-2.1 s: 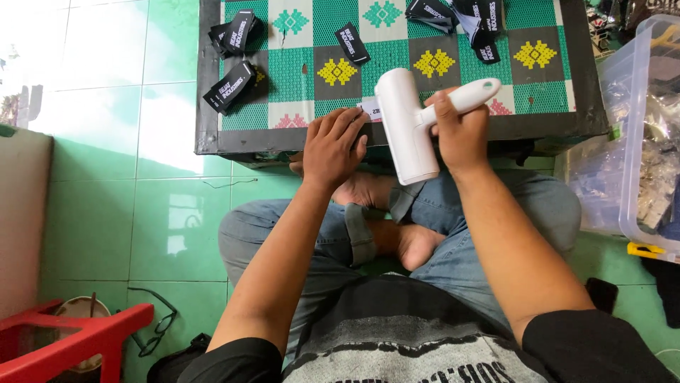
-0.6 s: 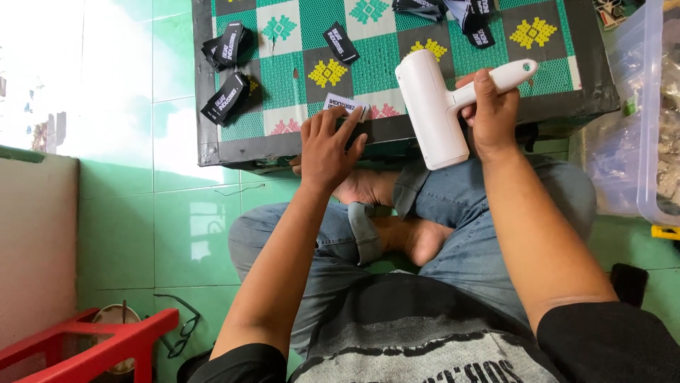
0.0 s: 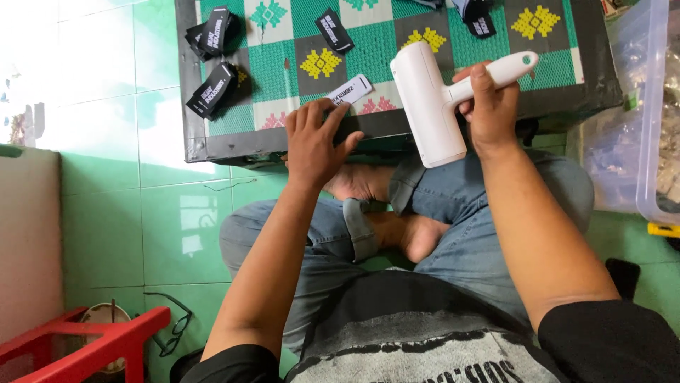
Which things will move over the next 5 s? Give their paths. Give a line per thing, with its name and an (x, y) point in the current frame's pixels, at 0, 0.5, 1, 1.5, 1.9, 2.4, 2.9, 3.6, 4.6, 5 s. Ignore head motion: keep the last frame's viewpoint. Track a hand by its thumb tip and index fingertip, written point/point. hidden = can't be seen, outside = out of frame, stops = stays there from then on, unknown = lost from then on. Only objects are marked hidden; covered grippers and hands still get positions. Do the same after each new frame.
white lint roller: (440, 100) (437, 97) (406, 111) (398, 107) (426, 102) (401, 112) (429, 105) (445, 86) (445, 96) (443, 97)
black fabric label with white back: (351, 91) (368, 91) (355, 98) (352, 102) (365, 95) (351, 100) (365, 97) (361, 117) (211, 82) (204, 83)
left hand: (362, 133)/(346, 104) (367, 136)/(354, 100) (366, 137)/(352, 106) (366, 136)/(352, 107) (365, 136)/(351, 107) (365, 135)/(352, 107) (364, 136)/(350, 108) (350, 151)/(347, 128) (198, 85)/(191, 77) (223, 90)/(182, 60)
right hand: (477, 68)/(462, 82) (478, 68)/(466, 80) (423, 82)/(415, 93) (414, 74)/(406, 85) (448, 65)/(438, 78) (417, 78)/(410, 90) (462, 67)/(443, 82) (482, 48)/(462, 61) (480, 59)/(459, 71) (479, 64)/(472, 74)

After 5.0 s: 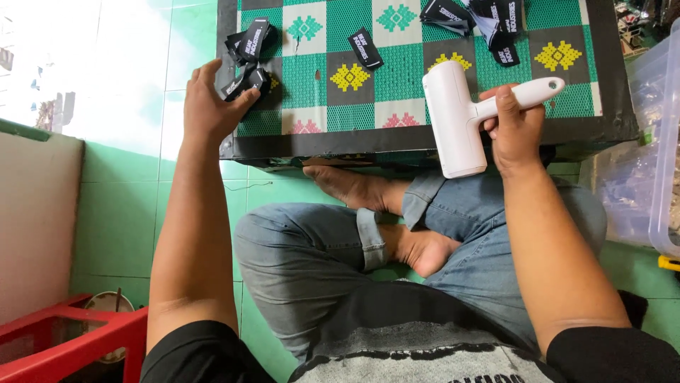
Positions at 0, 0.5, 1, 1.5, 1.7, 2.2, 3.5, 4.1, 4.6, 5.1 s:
white lint roller: (465, 116) (463, 115) (465, 116) (464, 115) (464, 116) (464, 115) (467, 114) (467, 116) (428, 119) (440, 115)
black fabric label with white back: (238, 83) (236, 81) (217, 69) (235, 87) (235, 87) (244, 86) (240, 90) stops
black fabric label with white back: (365, 49) (365, 49) (365, 49) (365, 49) (365, 49) (365, 49) hidden (404, 95) (383, 100) (388, 99)
left hand: (255, 91)/(220, 60) (221, 87)/(211, 85) (198, 77)/(197, 77) (218, 93)/(217, 82) (214, 92)/(220, 84) (225, 95)/(231, 84) (377, 65)/(374, 70) (393, 118)/(389, 95) (382, 119)/(382, 108) (379, 119)/(380, 110)
right hand: (504, 88)/(495, 96) (501, 82)/(479, 92) (501, 83)/(481, 94) (499, 88)/(493, 96) (498, 88)/(491, 97) (499, 88)/(494, 96) (504, 90)/(490, 101) (507, 86)/(485, 96) (459, 89)/(442, 99) (461, 84)/(454, 95)

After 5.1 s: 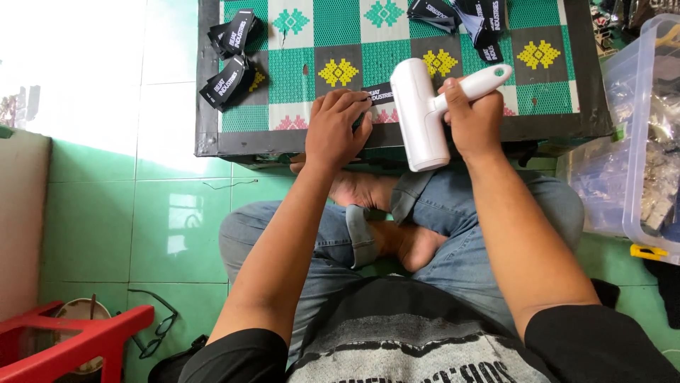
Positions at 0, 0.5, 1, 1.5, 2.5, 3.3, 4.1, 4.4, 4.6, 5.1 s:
white lint roller: (429, 110) (408, 112) (424, 107) (428, 110) (449, 102) (448, 107) (409, 117) (432, 114) (412, 114) (436, 117)
left hand: (369, 114)/(370, 105) (368, 115)/(368, 104) (367, 117)/(367, 105) (366, 113)/(369, 107) (369, 114)/(366, 107) (382, 135)/(383, 112) (366, 124)/(366, 103) stops
right hand: (450, 78)/(442, 90) (426, 84)/(423, 90) (445, 78)/(442, 82) (448, 78)/(439, 90) (483, 73)/(464, 84) (487, 76)/(465, 87) (432, 89)/(422, 99) (452, 83)/(443, 95) (436, 85)/(422, 95) (458, 88)/(448, 96)

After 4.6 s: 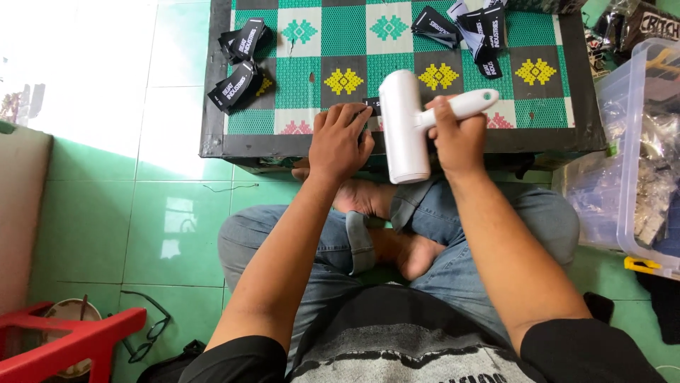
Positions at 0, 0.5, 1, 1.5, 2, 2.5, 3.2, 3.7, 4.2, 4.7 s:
white lint roller: (414, 122) (437, 126) (428, 129) (410, 131) (426, 131) (422, 132) (430, 121) (413, 122) (407, 127) (423, 125)
right hand: (439, 95)/(425, 104) (460, 99)/(449, 107) (452, 101)/(441, 110) (435, 106)/(424, 114) (454, 105)/(440, 113) (445, 106)/(434, 113) (457, 93)/(444, 102) (436, 97)/(428, 105) (430, 100)/(419, 108) (453, 96)/(438, 105)

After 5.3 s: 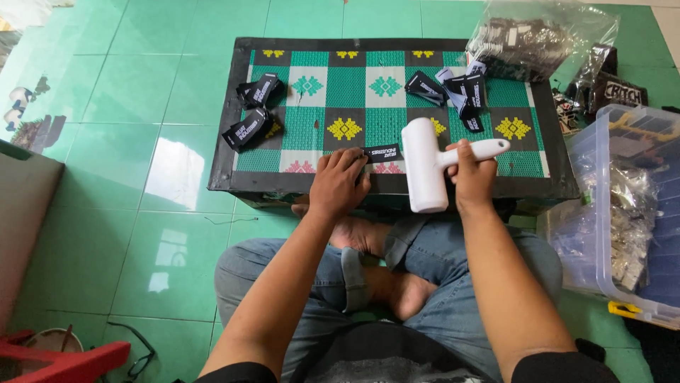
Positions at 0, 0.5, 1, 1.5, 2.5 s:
white lint roller: (433, 163) (439, 162) (441, 163) (432, 163) (400, 168)
black fabric label with white back: (382, 153) (380, 183) (369, 155) (382, 152) (362, 151)
left hand: (368, 174)/(366, 158) (361, 194)/(363, 191) (337, 151)/(338, 134) (367, 177)/(371, 159) (363, 177)/(365, 163)
right hand: (462, 141)/(449, 148) (474, 142)/(455, 148) (475, 142)/(456, 149) (465, 142)/(447, 148) (420, 146)/(411, 153)

